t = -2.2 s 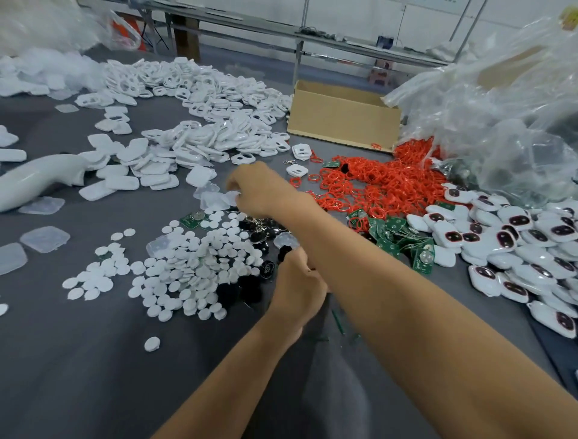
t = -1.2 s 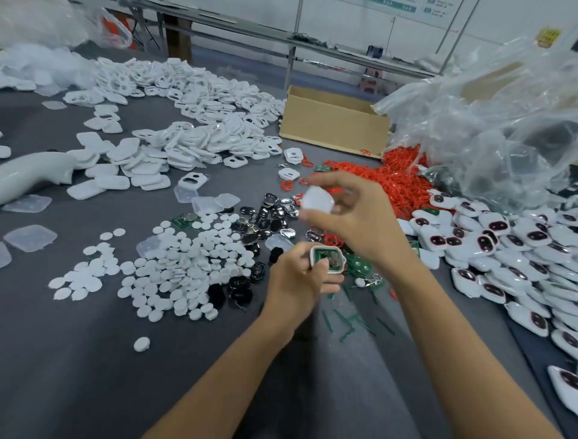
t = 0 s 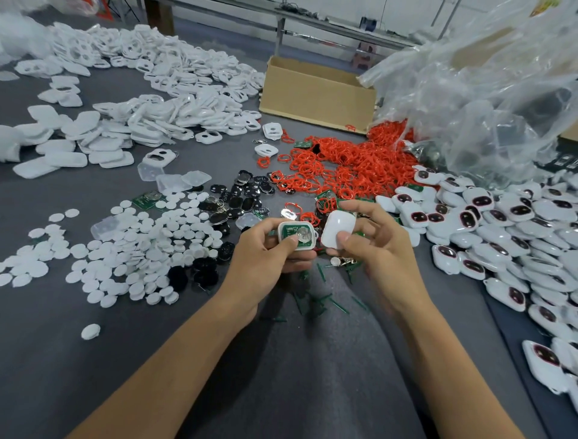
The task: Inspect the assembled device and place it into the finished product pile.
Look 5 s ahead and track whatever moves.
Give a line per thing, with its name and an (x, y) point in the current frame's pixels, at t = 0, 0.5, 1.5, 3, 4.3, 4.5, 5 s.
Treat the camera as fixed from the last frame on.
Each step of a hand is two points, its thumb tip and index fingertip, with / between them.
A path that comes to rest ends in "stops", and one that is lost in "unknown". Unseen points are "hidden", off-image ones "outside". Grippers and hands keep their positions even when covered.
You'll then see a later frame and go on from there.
white device casing with green circuit board and black, red-rimmed face: (296, 235) (300, 237) (302, 238) (301, 238) (305, 249) (305, 249) (316, 242)
plain white back cover: (338, 229) (333, 228) (339, 256) (337, 254) (307, 246) (307, 247) (316, 238)
left hand: (293, 238)/(300, 227) (298, 240)/(304, 228) (317, 261)/(308, 233) (313, 258)/(309, 234) (294, 234)/(311, 236) (295, 234)/(310, 237) (307, 246)/(317, 242)
right hand: (337, 236)/(339, 209) (338, 226)/(338, 223) (316, 238)/(314, 226) (332, 266)/(332, 241) (300, 263)/(298, 233) (301, 262)/(301, 233) (313, 254)/(309, 228)

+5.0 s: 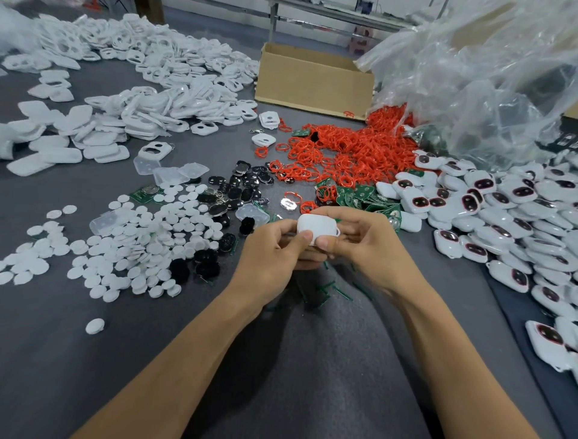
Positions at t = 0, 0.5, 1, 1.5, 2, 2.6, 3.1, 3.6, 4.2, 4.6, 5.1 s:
plain white back cover: (317, 226) (314, 225) (315, 218) (309, 226) (319, 228) (338, 216) (368, 231) (345, 239) stops
left hand: (308, 234)/(318, 230) (303, 232)/(318, 228) (318, 225)/(320, 211) (323, 226)/(319, 213) (325, 232)/(325, 219) (312, 244)/(317, 229) (315, 248)/(311, 218) (317, 252)/(311, 221) stops
right hand: (314, 242)/(309, 216) (308, 239)/(303, 211) (315, 228)/(305, 205) (318, 228)/(305, 216) (330, 218)/(317, 226) (358, 205)/(345, 199) (353, 197)/(339, 213) (312, 232)/(314, 224) stops

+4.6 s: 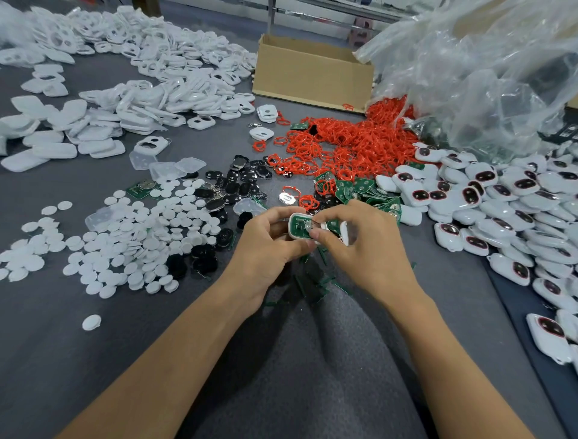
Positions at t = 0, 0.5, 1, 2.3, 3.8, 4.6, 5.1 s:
white device casing with green circuit board and black, red-rimmed face: (306, 226) (306, 227) (304, 225) (310, 230) (318, 231) (313, 226) (312, 217)
plain white back cover: (344, 233) (345, 233) (369, 225) (313, 227) (318, 227) (313, 222) (314, 224)
left hand: (314, 246)/(309, 215) (315, 247)/(309, 214) (307, 224)/(305, 212) (312, 251)/(312, 218) (312, 233)/(321, 230) (306, 229)/(312, 214) (320, 232)/(313, 194)
right hand: (312, 228)/(313, 219) (312, 227)/(314, 218) (328, 230)/(343, 200) (310, 240)/(305, 214) (325, 234)/(311, 219) (320, 233)/(306, 209) (331, 225)/(315, 206)

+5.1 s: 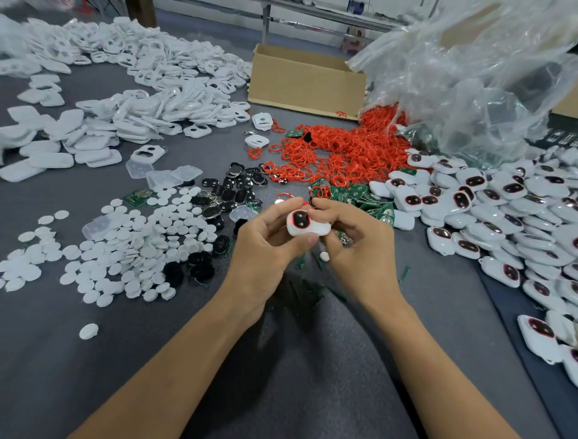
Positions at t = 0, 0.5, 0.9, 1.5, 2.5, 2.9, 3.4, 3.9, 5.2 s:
white device casing with green circuit board and black, red-rimmed face: (307, 223) (309, 222) (314, 219) (300, 214) (301, 250) (309, 242) (331, 220) (303, 242) (298, 223)
plain white back cover: (309, 230) (309, 221) (314, 217) (301, 212) (309, 249) (313, 241) (343, 220) hidden hidden
left hand: (315, 238)/(308, 200) (295, 215)/(304, 205) (306, 217)/(316, 210) (313, 220)/(304, 201) (233, 187)/(261, 195) (228, 187)/(260, 196) (229, 184)/(261, 197) (240, 187)/(266, 199) (299, 212)/(305, 199)
right hand: (326, 230)/(310, 212) (322, 215)/(315, 200) (338, 208)/(316, 205) (316, 223)/(308, 210) (285, 249)/(293, 242) (266, 241)/(307, 240) (287, 221)/(305, 230) (287, 228)/(298, 229) (283, 234)/(291, 246)

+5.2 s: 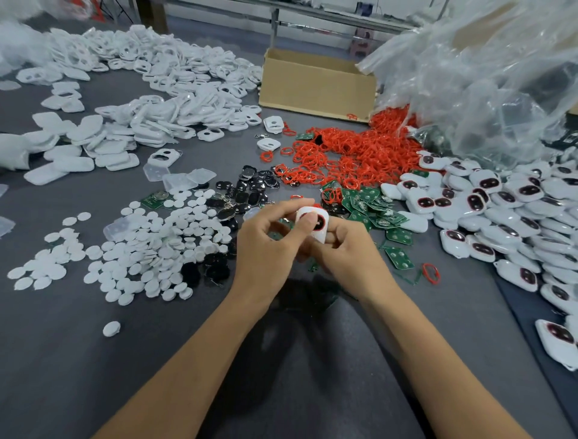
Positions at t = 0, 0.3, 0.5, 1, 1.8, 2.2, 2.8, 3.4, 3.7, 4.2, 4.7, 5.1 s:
white device casing with green circuit board and black, red-rimmed face: (312, 224) (318, 231) (316, 231) (316, 229) (316, 233) (316, 231) (314, 235) (317, 235) (321, 233) (319, 235) (304, 227) (306, 223)
left hand: (313, 214)/(319, 201) (309, 218)/(318, 210) (309, 218)/(316, 209) (299, 211)/(315, 208) (300, 214)/(315, 217) (321, 228)/(321, 216) (321, 231)/(323, 220) (327, 233)/(328, 221) (330, 235)/(329, 221) (327, 233)/(326, 220) (315, 217)/(311, 218) (253, 183)/(283, 197)
right hand: (297, 235)/(304, 247) (303, 243)/(307, 250) (300, 239)/(301, 246) (296, 239)/(298, 245) (296, 242)/(300, 252) (307, 246)/(302, 250) (301, 252)/(302, 257) (308, 251)/(307, 256) (313, 249)/(302, 242) (311, 252)/(305, 254) (298, 246)/(301, 225) (289, 243)/(303, 210)

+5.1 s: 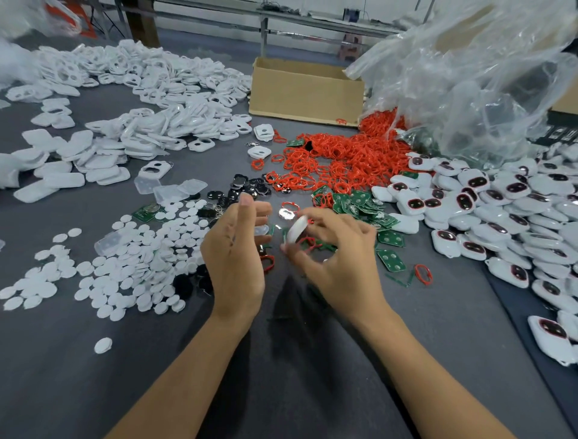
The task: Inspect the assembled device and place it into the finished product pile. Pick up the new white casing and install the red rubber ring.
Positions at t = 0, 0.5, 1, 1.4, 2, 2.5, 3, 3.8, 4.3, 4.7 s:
white device casing with green circuit board and black, red-rimmed face: (296, 230) (310, 228) (304, 234) (303, 233) hidden hidden hidden hidden hidden hidden
empty white casing with cutouts: (259, 152) (259, 152) (259, 152) (259, 152) (259, 152) (259, 152) (263, 137) (278, 229) (298, 248) (289, 246)
red rubber ring: (266, 263) (266, 263) (266, 263) (266, 263) (266, 263) (266, 263) (266, 263) (303, 242) (317, 230) (311, 234)
left hand: (241, 194)/(272, 206) (290, 224)/(296, 219) (290, 227)/(298, 216) (289, 226)/(296, 215) (282, 216)/(288, 206) (286, 216)/(293, 208) (279, 212)/(283, 204) (279, 224)/(284, 221) (313, 230)/(319, 224) (310, 231)/(312, 231)
right hand: (280, 251)/(293, 217) (296, 232)/(303, 207) (301, 245)/(296, 231) (300, 244)/(295, 228) (462, 189)/(459, 178) (274, 154)/(266, 142) (268, 135)/(271, 145) (312, 245)/(308, 245) (323, 230)/(316, 220) (315, 235)/(317, 233)

